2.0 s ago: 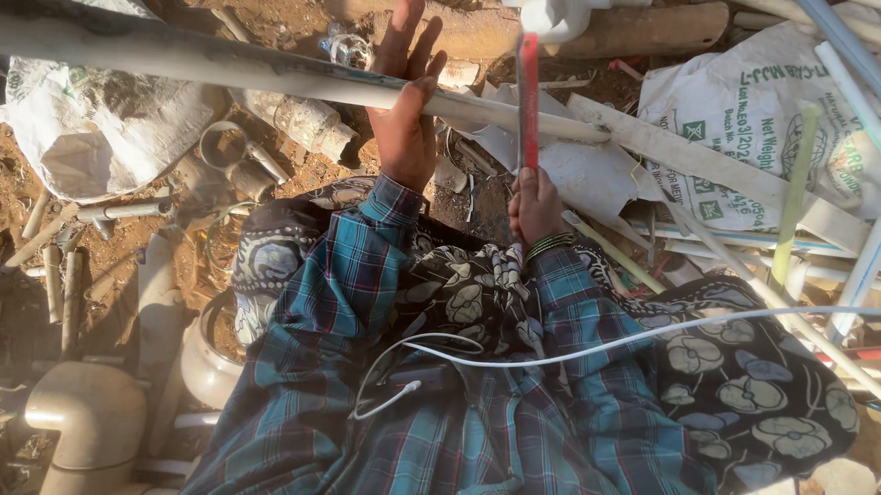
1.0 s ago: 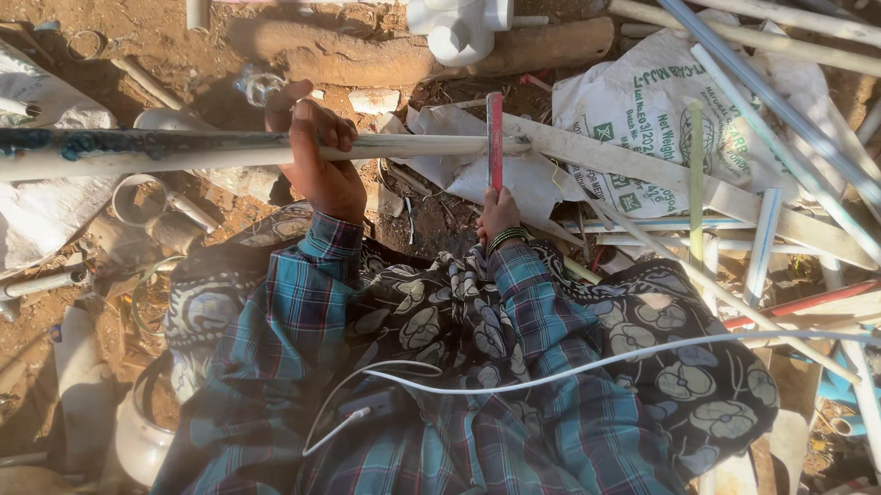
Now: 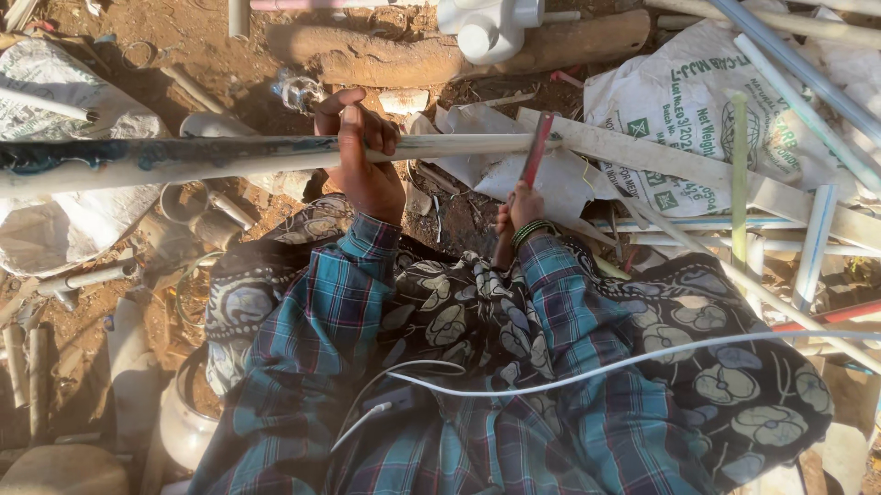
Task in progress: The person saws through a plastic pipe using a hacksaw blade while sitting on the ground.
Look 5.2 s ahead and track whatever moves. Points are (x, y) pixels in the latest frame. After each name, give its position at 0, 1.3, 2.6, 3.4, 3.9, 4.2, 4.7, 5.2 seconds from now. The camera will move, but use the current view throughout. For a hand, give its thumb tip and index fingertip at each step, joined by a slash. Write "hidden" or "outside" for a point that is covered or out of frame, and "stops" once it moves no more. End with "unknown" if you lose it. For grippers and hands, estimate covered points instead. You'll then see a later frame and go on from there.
long off-white plastic pipe: (275, 154) (291, 163) (286, 156) (238, 139) (217, 135) (219, 145) (215, 115) (182, 104)
red hacksaw blade: (535, 155) (509, 137) (421, 137) (511, 154) (490, 141) (485, 126) (447, 105) (414, 114)
left hand: (346, 114)/(353, 100) (332, 120)/(338, 105) (320, 121)/(320, 106) (267, 89)/(271, 91) (260, 104)/(256, 96) (264, 107)/(256, 98) (282, 99)/(263, 86) (300, 85)/(302, 75)
right hand: (515, 181)/(506, 195) (501, 179)/(494, 191) (456, 189)/(460, 189) (493, 184)/(490, 192) (470, 171)/(465, 186) (480, 169)/(476, 183) (460, 162)/(458, 180) (433, 164)/(439, 177)

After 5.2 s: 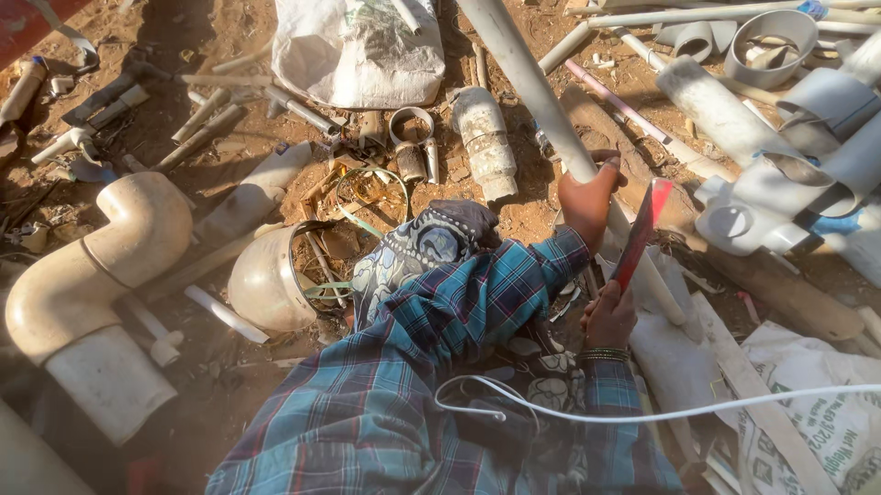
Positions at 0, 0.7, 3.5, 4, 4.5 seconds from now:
long off-white plastic pipe: (537, 96) (604, 205) hidden hidden (600, 201)
red hacksaw blade: (639, 238) (690, 309) (678, 284) (681, 293) (688, 323)
left hand: (616, 157)/(618, 151) (591, 152)/(587, 161) unknown
right hand: (616, 279)/(604, 290) (661, 330)/(646, 337) (662, 322)/(646, 335) (655, 318)/(643, 330) (660, 331)/(646, 344)

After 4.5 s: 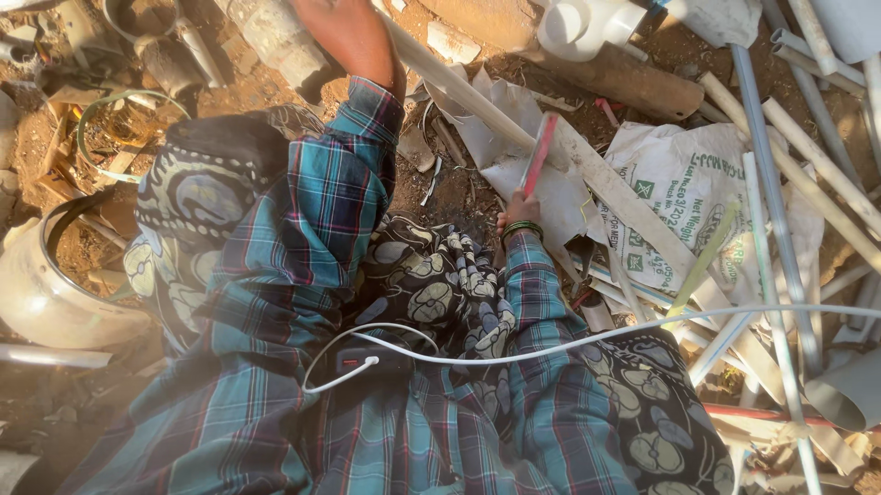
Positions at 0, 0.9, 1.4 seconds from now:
long off-white plastic pipe: (416, 55) (446, 47) (457, 53)
red hacksaw blade: (537, 159) (487, 83) (496, 88)
right hand: (516, 177)/(506, 193) (473, 158)/(466, 172) (486, 161)/(478, 178)

